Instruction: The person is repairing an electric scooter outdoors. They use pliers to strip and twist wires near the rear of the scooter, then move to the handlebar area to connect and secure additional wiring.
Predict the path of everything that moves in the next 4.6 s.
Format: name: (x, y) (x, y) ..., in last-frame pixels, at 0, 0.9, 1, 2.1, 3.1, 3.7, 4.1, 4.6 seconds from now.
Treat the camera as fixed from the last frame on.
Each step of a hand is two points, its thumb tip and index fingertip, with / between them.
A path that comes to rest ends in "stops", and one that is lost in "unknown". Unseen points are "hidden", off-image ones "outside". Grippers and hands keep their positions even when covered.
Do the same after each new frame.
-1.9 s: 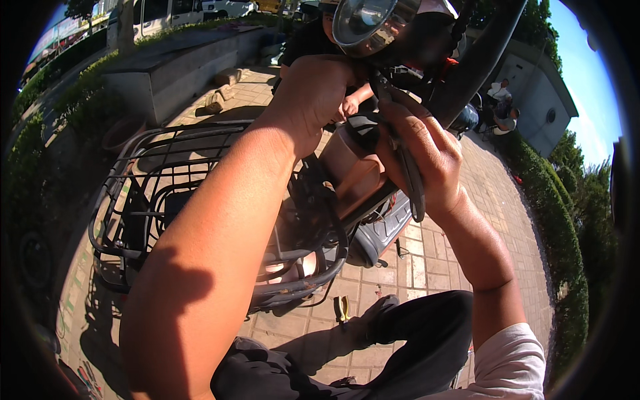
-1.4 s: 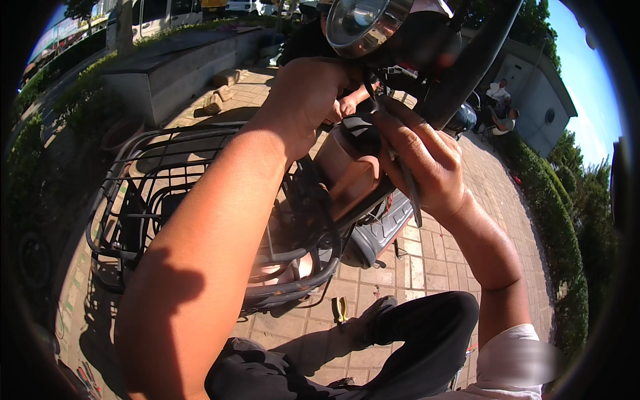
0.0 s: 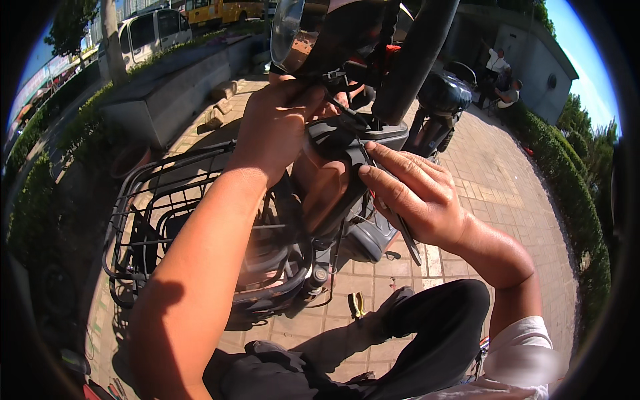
metal folding utility knife: (396, 212) (416, 213) (420, 211) (390, 182) (381, 184) (391, 197) (435, 202) (447, 207)
left hand: (320, 89)/(324, 91) (318, 83)/(310, 93) (311, 86)/(313, 94) (316, 86)/(324, 89) (318, 95)/(322, 98) (318, 91)/(332, 85) (324, 100)/(336, 90) (317, 102)/(327, 91)
right hand: (379, 194)/(364, 164) (374, 194)/(368, 164) (376, 191)/(372, 161) (360, 167)/(350, 139) (357, 168)/(340, 141) (365, 181)/(352, 157) (406, 194)/(405, 170) (397, 194)/(401, 172)

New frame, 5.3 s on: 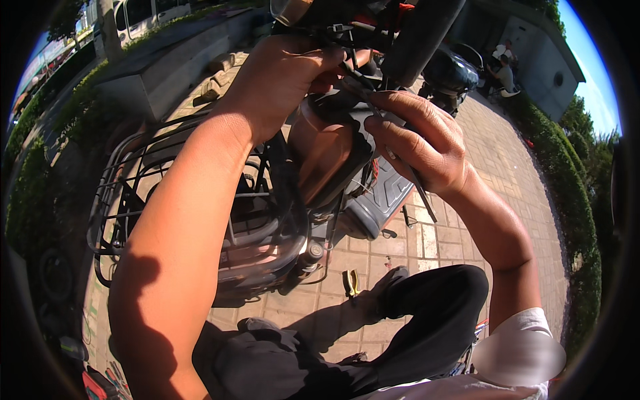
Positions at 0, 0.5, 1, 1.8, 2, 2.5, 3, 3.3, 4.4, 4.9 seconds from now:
metal folding utility knife: (405, 160) (395, 153) (389, 157) (443, 198) (439, 201) (373, 257) (359, 295) stops
black sheathed headlight cable: (351, 73) (351, 69) (350, 68) (350, 67) (345, 67) (333, 63) (338, 58) (345, 58) (318, 50) (337, 69)
scooter steering column with headlight and wire basket: (340, 135) (340, 135) (340, 135) (340, 135) (340, 135) (340, 135) (340, 135) (340, 135) (340, 135) (358, 136)
left hand: (342, 50)/(350, 61) (345, 51)/(344, 61) (349, 49)/(349, 60) (331, 55)/(347, 53) (320, 59)/(338, 59) (312, 55)/(322, 55) (313, 52)/(319, 52) (329, 53)/(323, 52) (327, 49)/(321, 44) (319, 49)/(321, 39)
right hand: (381, 147)/(372, 119) (370, 133)/(362, 109) (363, 132)/(357, 112) (410, 160)/(412, 148) (412, 205)/(405, 200) (392, 262)/(392, 265) (394, 149)/(396, 120) (376, 109)/(381, 83) outside unknown

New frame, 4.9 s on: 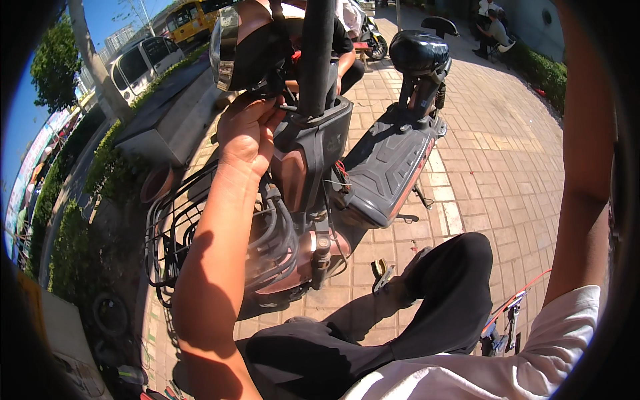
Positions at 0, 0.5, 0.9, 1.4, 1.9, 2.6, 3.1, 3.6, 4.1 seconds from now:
black sheathed headlight cable: (285, 107) (272, 119) (283, 107) (306, 123) (299, 102) (296, 104) (292, 112) (300, 113) (294, 117)
scooter steering column with headlight and wire basket: (302, 155) (304, 171) (304, 171) (326, 179) (310, 172) stops
left hand: (268, 98)/(267, 90) (268, 119)/(272, 100) (263, 116)/(262, 101) (301, 138)/(302, 133) (289, 113)/(293, 107) (287, 108)/(296, 106) (284, 112)/(282, 102) (295, 115)/(298, 101) (291, 118)/(290, 108)

